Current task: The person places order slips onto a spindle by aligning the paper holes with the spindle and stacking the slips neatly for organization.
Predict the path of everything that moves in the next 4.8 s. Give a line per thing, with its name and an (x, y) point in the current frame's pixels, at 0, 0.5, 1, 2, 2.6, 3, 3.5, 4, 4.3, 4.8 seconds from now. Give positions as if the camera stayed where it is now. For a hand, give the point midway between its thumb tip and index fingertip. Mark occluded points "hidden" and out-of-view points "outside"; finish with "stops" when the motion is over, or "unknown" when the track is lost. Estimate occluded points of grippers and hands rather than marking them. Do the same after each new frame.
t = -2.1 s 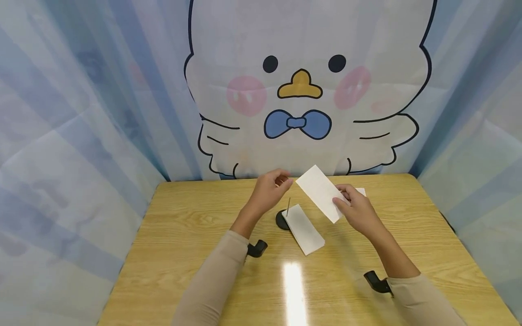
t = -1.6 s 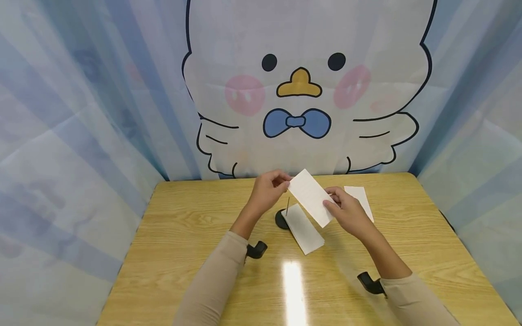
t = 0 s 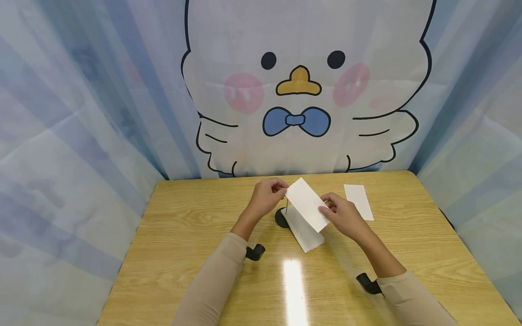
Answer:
white paper order slip: (308, 205) (307, 207) (306, 209) (305, 213) (305, 221) (304, 224) (303, 227) stops
left hand: (289, 189) (289, 191) (289, 191) (288, 194) (288, 203) (287, 206) (287, 209) stops
right hand: (320, 203) (318, 207) (317, 209) (316, 212) (316, 221) (315, 227) (315, 230) (316, 232) (320, 230) (339, 217)

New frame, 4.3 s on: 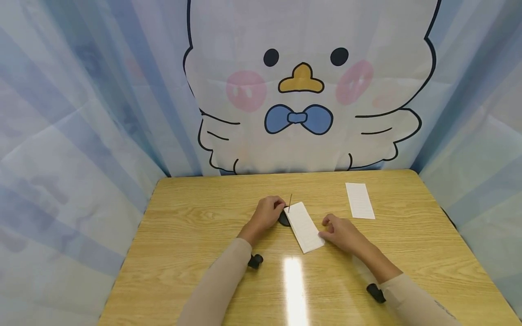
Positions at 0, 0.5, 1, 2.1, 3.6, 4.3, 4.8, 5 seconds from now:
white paper order slip: (360, 200) (360, 200) (360, 200) (360, 200) (366, 196) (366, 187) (356, 181) (347, 181)
left hand: (287, 204) (286, 207) (288, 211) (288, 213) (287, 213) (286, 204) (283, 187) (285, 182)
right hand: (322, 229) (340, 215) (363, 201) (366, 209) (375, 199) (375, 191) (364, 185) (356, 185)

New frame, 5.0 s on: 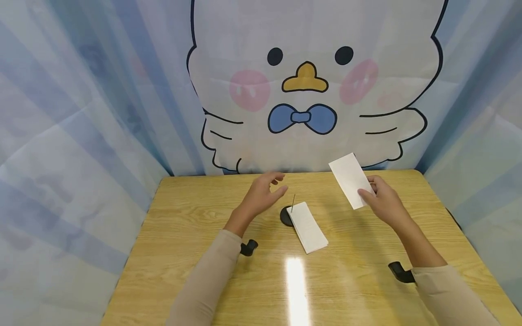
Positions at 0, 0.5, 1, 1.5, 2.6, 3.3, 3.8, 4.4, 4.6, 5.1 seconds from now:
white paper order slip: (352, 181) (332, 183) (319, 188) (317, 194) (315, 205) (314, 206) (311, 209) (311, 211) (311, 211) (309, 218)
left hand: (288, 182) (295, 171) (298, 170) (298, 176) (297, 187) (296, 188) (296, 189) (296, 189) (297, 189) (295, 197)
right hand: (360, 185) (342, 187) (328, 191) (328, 196) (327, 206) (325, 207) (321, 211) (320, 212) (320, 212) (319, 219)

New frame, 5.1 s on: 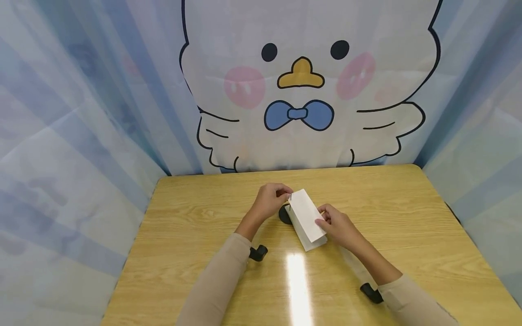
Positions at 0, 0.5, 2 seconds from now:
left hand: (293, 194) (292, 200) (291, 206)
right hand: (317, 216) (316, 222) (316, 228)

